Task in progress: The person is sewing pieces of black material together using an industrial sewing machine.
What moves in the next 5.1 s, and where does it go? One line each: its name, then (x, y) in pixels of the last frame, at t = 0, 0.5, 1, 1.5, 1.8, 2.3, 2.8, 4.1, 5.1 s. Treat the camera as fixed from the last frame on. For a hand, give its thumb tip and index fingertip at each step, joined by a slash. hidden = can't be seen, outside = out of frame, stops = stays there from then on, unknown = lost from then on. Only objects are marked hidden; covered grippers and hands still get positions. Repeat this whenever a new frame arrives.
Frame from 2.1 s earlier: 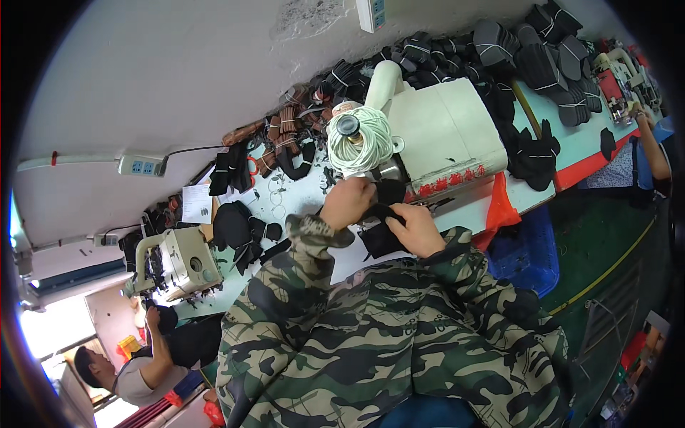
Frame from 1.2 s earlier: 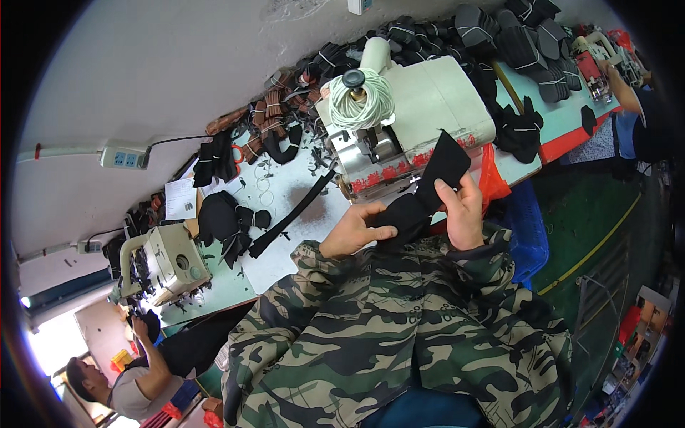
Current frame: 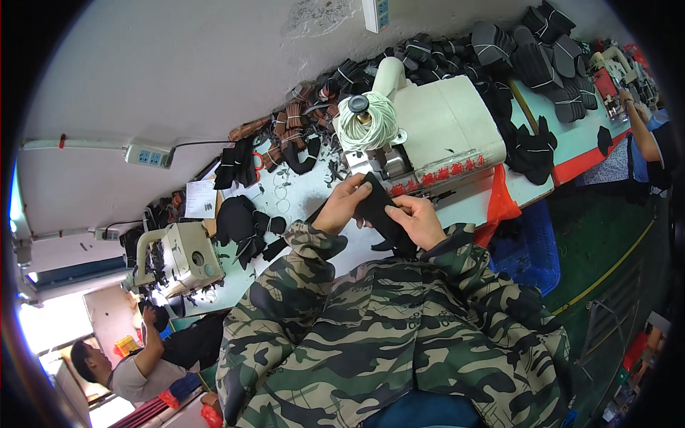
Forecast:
bundle of long curved black fabric pieces: (383, 214) (383, 221) (382, 219) (382, 209) (389, 210) (389, 206) (387, 205) (354, 246) (341, 247)
left hand: (371, 184)/(375, 191) (373, 187)/(366, 201) (367, 178)/(363, 181) (374, 174)/(371, 175) (369, 185)/(371, 193) (369, 178)/(363, 183) (372, 174)/(364, 176) (319, 235)/(318, 233) (371, 122)/(355, 117)
right hand: (386, 210)/(387, 214) (385, 216)/(385, 217) (382, 207)/(383, 207) (388, 203)/(384, 205) (393, 210)/(392, 210) (390, 207)/(394, 211) (392, 206)/(390, 201) (404, 228)/(395, 215) (387, 197)/(377, 175)

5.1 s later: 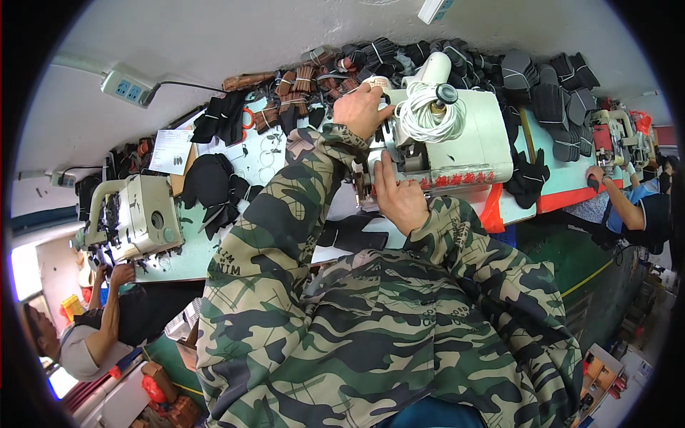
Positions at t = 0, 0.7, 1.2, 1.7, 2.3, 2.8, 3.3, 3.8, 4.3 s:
bundle of long curved black fabric pieces: (353, 234) (353, 234) (398, 213) (387, 214) (388, 217) (388, 219) (403, 204) (381, 209) (396, 220)
left hand: (392, 109)/(375, 98) (306, 197)/(292, 193) (383, 228)/(377, 219) (375, 170)/(368, 177) (336, 161)/(327, 168) (325, 191)/(312, 190) (388, 217)/(387, 207) (374, 168)/(366, 169) (378, 185)/(374, 187)
right hand: (387, 188)/(383, 164) (386, 187)/(380, 164) (392, 201)/(383, 205) (382, 194)/(380, 202) (407, 195)/(408, 192) (419, 222)/(420, 211) (378, 222)/(378, 202) (383, 190)/(376, 197) (414, 226)/(403, 219)

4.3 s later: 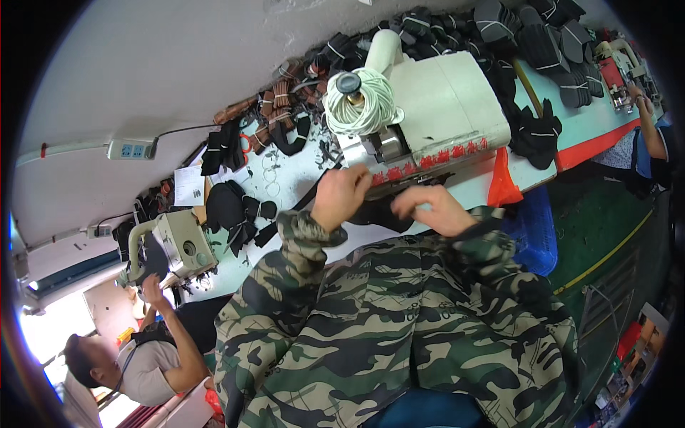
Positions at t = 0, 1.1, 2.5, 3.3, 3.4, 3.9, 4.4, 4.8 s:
bundle of long curved black fabric pieces: (380, 212) (379, 219) (381, 203) (388, 200) (388, 200) (388, 199) (387, 201) (410, 211)
left hand: (368, 178)/(367, 181) (367, 227)/(360, 215) (367, 167)/(364, 175) (364, 170)/(368, 179) (364, 164)/(363, 174) (365, 167)/(358, 171) (364, 160)/(358, 164) (399, 182)/(398, 171)
right hand: (413, 212)/(400, 207) (393, 226)/(396, 225) (380, 180)/(381, 189) (394, 187)/(390, 182) (391, 184)/(388, 181) (391, 183)/(389, 182) (395, 179)/(391, 179) (422, 161)/(421, 182)

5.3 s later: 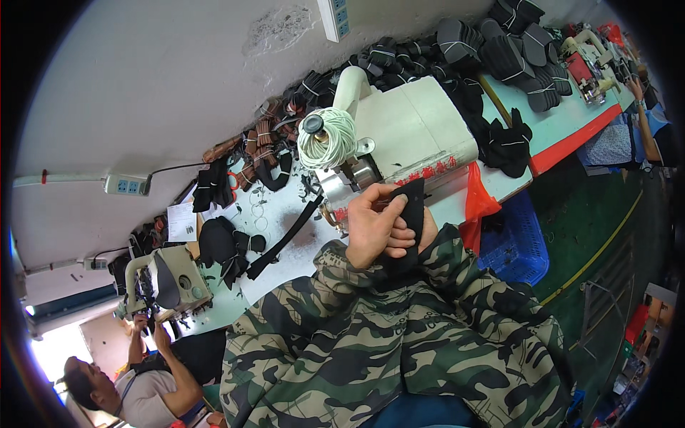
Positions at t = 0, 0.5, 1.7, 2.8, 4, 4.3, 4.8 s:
bundle of long curved black fabric pieces: (408, 225) (389, 249) (213, 191) (203, 191) stops
tiny bundle of black tabs: hidden hidden (245, 243) (245, 243) (239, 242) (242, 240) (234, 223)
left hand: (400, 200)/(398, 193) (374, 272)/(372, 248) (192, 203)/(189, 202) (240, 249)/(221, 246) (248, 251)/(235, 246) (253, 245)/(244, 246) (238, 223)/(245, 225)
right hand: (405, 195)/(406, 224) (393, 184)/(386, 221) (354, 250)/(352, 251) (353, 250)/(353, 252) (355, 253)/(354, 255) (359, 252)/(358, 254) (369, 248)/(370, 251)

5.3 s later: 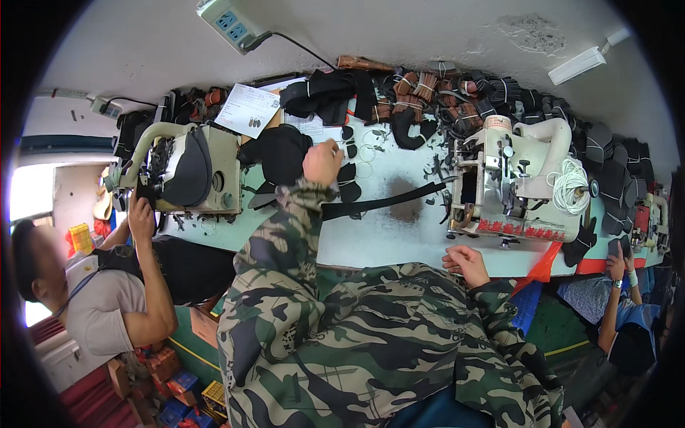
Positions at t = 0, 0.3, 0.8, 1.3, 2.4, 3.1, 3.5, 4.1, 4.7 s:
long narrow black strip: (380, 203) (380, 203) (380, 203) (380, 203) (380, 203) (367, 168) (377, 183) stops
small stack of black fabric patches: (348, 183) (349, 184) (361, 183) (362, 172) (373, 217) (420, 231) (421, 221) (424, 215) (410, 216)
white rubber band: (348, 183) (348, 183) (348, 183) (348, 183) hidden (420, 232) (421, 221) (371, 167) hidden
left hand: (342, 155)/(336, 152) (348, 184)/(344, 176) (353, 177)/(349, 174) (396, 197)/(393, 193) (368, 212)/(365, 210) (350, 172)/(351, 169) (412, 222)/(411, 217) (365, 173)/(361, 176) (402, 212)/(404, 207)
right hand: (450, 252)/(446, 252) (459, 256)/(455, 257) (484, 254)/(478, 252) (482, 254)/(476, 253) (387, 217)/(398, 188) (420, 240)/(416, 241) (417, 229)/(413, 230) (421, 228)/(419, 226) (419, 220)/(412, 219)

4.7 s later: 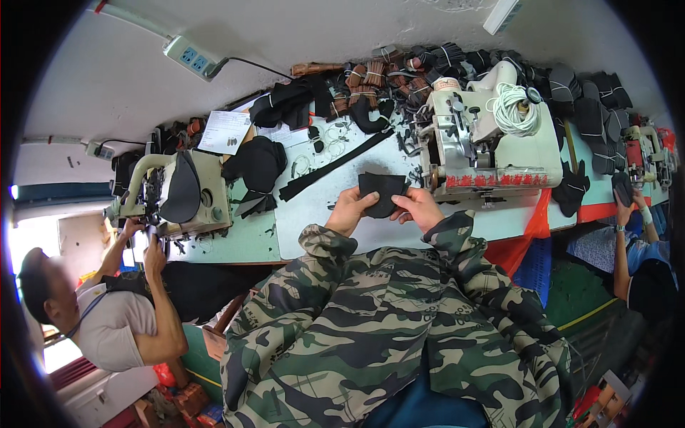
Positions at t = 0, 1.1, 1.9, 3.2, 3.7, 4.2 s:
small stack of black fabric patches: (382, 195) (382, 199) (397, 204) stops
left hand: (375, 193)/(378, 189) (379, 204)/(376, 201) (426, 123)/(423, 112) (374, 185)/(366, 170) (453, 110)/(446, 94) (446, 108)/(440, 96)
right hand: (393, 197)/(388, 199) (394, 190)/(382, 207) (446, 190)/(441, 170) (476, 233)/(474, 219) (451, 180)/(447, 157) (445, 178)/(441, 154)

